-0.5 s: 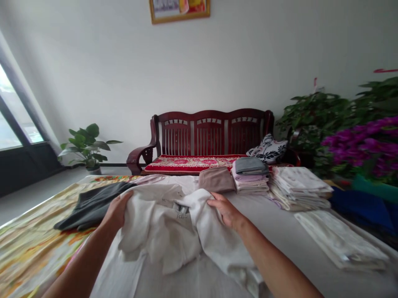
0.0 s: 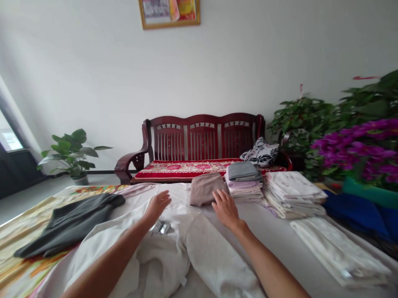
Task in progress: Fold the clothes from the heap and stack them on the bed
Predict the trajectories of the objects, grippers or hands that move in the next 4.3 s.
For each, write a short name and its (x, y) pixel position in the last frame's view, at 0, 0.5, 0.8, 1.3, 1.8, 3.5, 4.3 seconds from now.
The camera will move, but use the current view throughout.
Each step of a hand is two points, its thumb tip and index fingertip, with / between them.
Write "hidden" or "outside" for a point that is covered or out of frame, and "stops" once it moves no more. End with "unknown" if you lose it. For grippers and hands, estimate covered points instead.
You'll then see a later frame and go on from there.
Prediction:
white ruffled sweatshirt: (167, 247) (167, 247) (167, 247) (167, 247) (167, 247) (167, 247) (157, 247)
folded taupe garment: (208, 189) (211, 186) (207, 185) (225, 193) (284, 155) (302, 178) (305, 179)
left hand: (173, 199)/(170, 193) (206, 184)/(204, 187) (198, 184)/(196, 181) (207, 190)/(212, 192) (226, 194)/(228, 190) (186, 240)/(188, 238) (135, 225)/(130, 220)
right hand: (215, 203)/(212, 193) (219, 202)/(216, 195) (218, 195)/(223, 184) (241, 192)/(232, 190) (298, 158)/(294, 157) (314, 189)/(315, 191) (192, 220)/(196, 219)

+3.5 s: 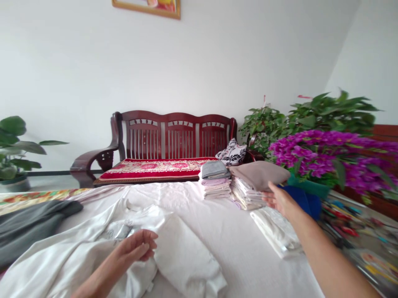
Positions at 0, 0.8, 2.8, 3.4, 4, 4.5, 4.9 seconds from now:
white ruffled sweatshirt: (118, 242) (121, 255) (126, 217) (153, 237) (155, 237) (153, 235) (151, 237)
left hand: (154, 244)/(157, 240) (95, 234)/(89, 229) outside (115, 225)/(113, 218) (97, 256)/(105, 234) (142, 276)/(149, 245) (109, 251)/(119, 245)
right hand: (268, 184)/(269, 185) (164, 220)/(168, 220) unknown

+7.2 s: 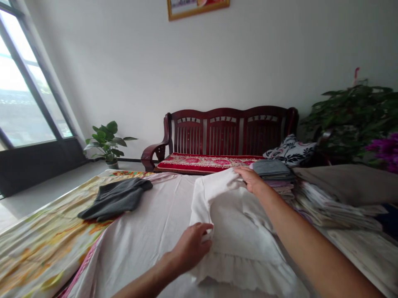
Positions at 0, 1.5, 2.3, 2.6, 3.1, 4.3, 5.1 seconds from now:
white ruffled sweatshirt: (235, 228) (235, 223) (235, 228) (235, 228) (234, 229) (237, 233) (225, 234)
left hand: (207, 242)/(213, 226) (214, 181)/(213, 180) (209, 190)/(205, 177) (206, 191)/(207, 178) (208, 189)/(207, 181) (230, 218)/(231, 211) (215, 170)/(215, 172)
right hand: (231, 170)/(234, 170) (215, 233)/(208, 234) (204, 241)/(199, 239) (206, 248)/(199, 238) (209, 251)/(200, 236) unknown

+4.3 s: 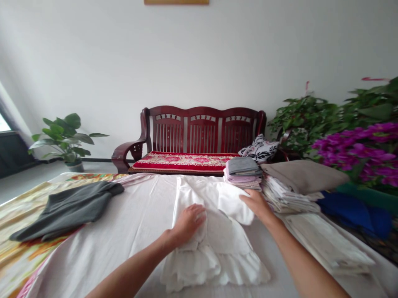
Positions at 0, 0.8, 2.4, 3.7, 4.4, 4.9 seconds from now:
white ruffled sweatshirt: (213, 229) (201, 232) (204, 226) stops
left hand: (206, 216)/(208, 209) (193, 169)/(192, 171) (177, 259)/(193, 245) (185, 259)/(191, 243) (177, 237)/(186, 235) (186, 257)/(198, 247)

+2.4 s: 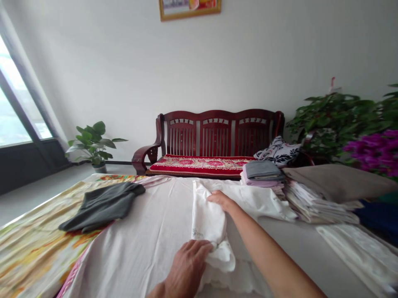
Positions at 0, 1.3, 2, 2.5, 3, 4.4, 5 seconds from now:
white ruffled sweatshirt: (225, 230) (221, 231) (222, 232) (223, 232) (222, 232) (237, 239) (223, 233)
left hand: (200, 261)/(215, 248) (210, 261)/(213, 246) (199, 239)/(208, 237) (209, 260)/(221, 251) (205, 256)/(212, 242) (241, 187)/(240, 188) (220, 166)/(219, 168)

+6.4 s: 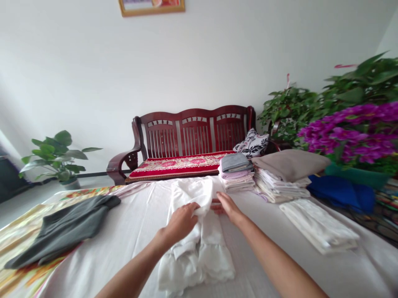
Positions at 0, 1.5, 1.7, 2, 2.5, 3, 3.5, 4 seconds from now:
left hand: (193, 217)/(201, 212) (200, 219)/(202, 212) (202, 222)/(204, 214) (206, 237)/(220, 232) (207, 236)/(223, 229) (192, 248)/(206, 225) (201, 236)/(204, 239) (203, 259)/(207, 235)
right hand: (216, 193)/(213, 193) (203, 184)/(203, 185) (206, 188)/(206, 185) (210, 190)/(203, 183) (203, 192)/(198, 193) (208, 193)/(203, 188) (204, 205)/(200, 196) (200, 222)/(196, 206)

